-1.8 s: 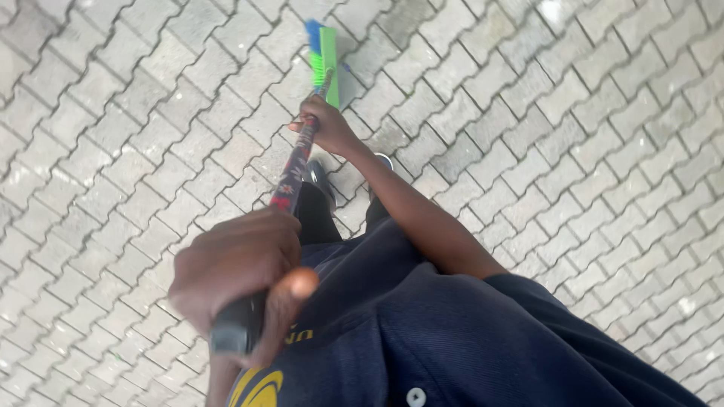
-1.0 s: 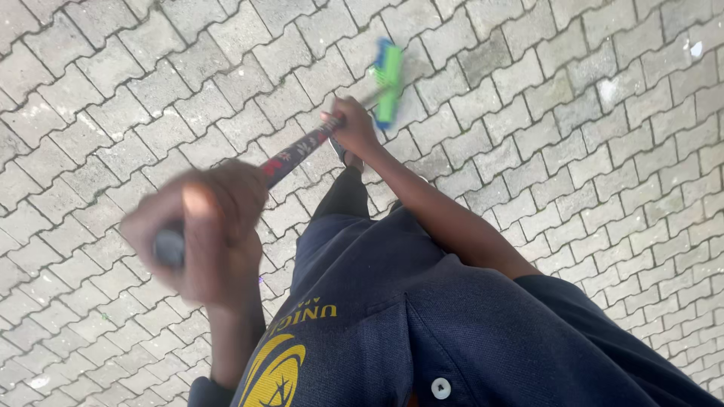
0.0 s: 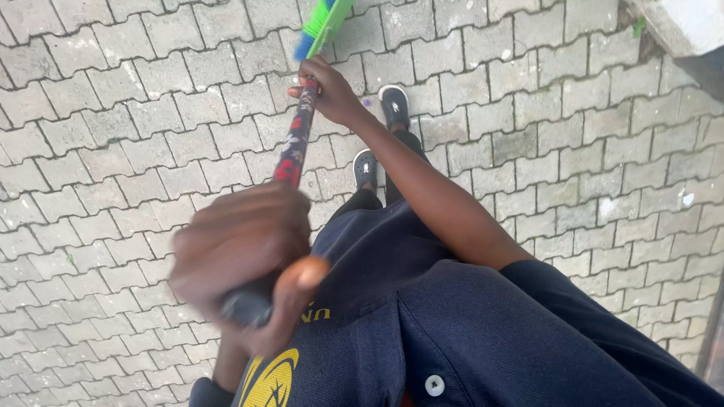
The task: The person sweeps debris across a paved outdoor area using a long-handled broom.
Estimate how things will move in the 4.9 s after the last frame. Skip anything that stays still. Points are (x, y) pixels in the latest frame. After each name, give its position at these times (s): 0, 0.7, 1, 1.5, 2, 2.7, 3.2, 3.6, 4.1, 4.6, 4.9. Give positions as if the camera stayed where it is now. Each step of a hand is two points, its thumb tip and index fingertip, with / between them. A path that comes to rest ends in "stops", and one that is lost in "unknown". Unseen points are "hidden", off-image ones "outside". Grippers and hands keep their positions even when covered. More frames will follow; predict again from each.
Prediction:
green broom with floral handle: (307, 99) (393, 61) (286, 13) (280, 239) (375, 238) (316, 217) (358, 254) (303, 295) (295, 291) (153, 333) outside
left hand: (317, 254)/(298, 269) (260, 3)/(284, 42) outside/(184, 36) (246, 204)/(280, 204) (385, 207)/(387, 211) (303, 139)/(315, 154) (366, 215)/(365, 218) (285, 214)/(298, 224) (310, 249)/(311, 250) (171, 251)/(180, 253) (173, 321)/(175, 319)
right hand: (289, 91)/(309, 83) (407, 93)/(416, 84) (300, 53)/(314, 41) (297, 209)/(259, 196) (341, 233)/(361, 228) (373, 308)/(408, 248) (300, 235)/(338, 234) outside/(359, 372) (190, 302)/(229, 286) outside outside

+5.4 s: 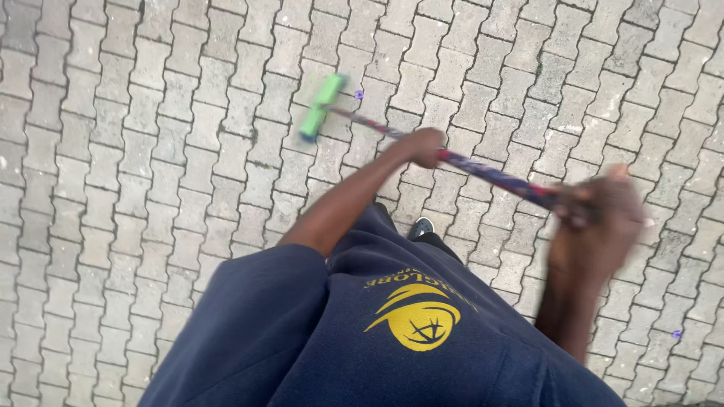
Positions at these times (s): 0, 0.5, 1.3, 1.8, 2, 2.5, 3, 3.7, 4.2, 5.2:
green broom with floral handle: (446, 156) (556, 144) outside (685, 112) outside outside outside outside outside outside
left hand: (432, 162)/(430, 158) (538, 161)/(530, 159) (687, 151)/(689, 147) (607, 134)/(607, 136) (680, 143)/(682, 145) outside outside outside outside outside
right hand: (624, 171)/(594, 204) (698, 253)/(707, 246) outside outside outside outside outside outside outside outside

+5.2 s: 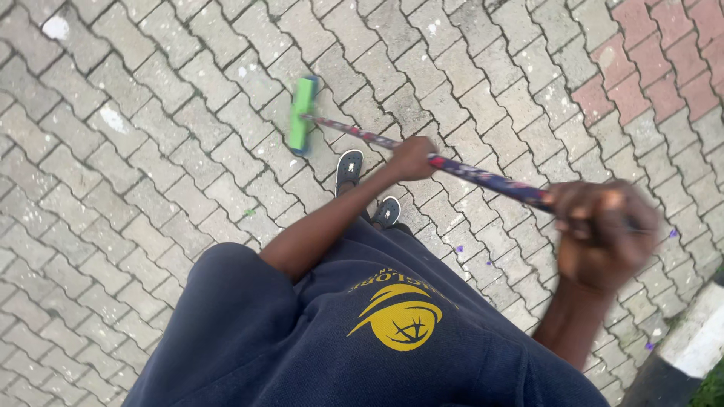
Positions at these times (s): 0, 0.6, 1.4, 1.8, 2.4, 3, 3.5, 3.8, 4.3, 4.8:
green broom with floral handle: (438, 163) (612, 148) outside outside outside outside outside outside outside outside
left hand: (428, 167)/(430, 167) (577, 164)/(576, 160) (658, 146)/(645, 143) (696, 86)/(690, 81) (703, 48)/(698, 50) outside outside outside outside outside
right hand: (619, 198)/(591, 229) outside outside outside outside outside outside outside outside outside

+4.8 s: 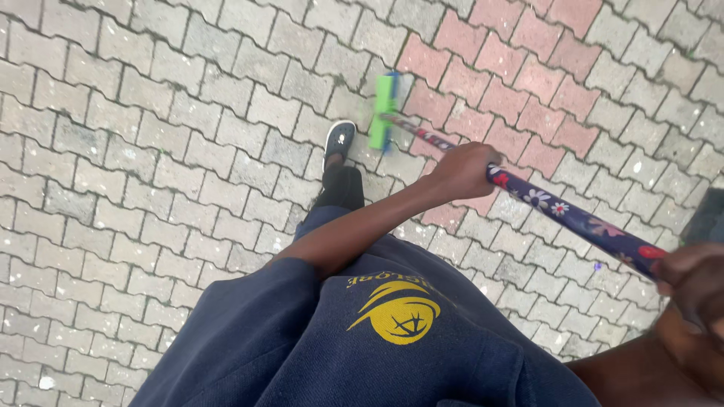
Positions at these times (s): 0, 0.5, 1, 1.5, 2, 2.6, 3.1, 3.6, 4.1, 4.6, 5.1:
green broom with floral handle: (498, 176) (285, 73) (434, 1) (319, 3) outside outside outside outside outside outside outside
left hand: (487, 180)/(488, 174) (290, 97)/(291, 98) (460, 54)/(456, 49) (337, 40)/(334, 35) outside outside outside outside outside outside outside
right hand: (637, 300)/(671, 322) (374, 44)/(373, 69) outside outside outside outside outside unknown

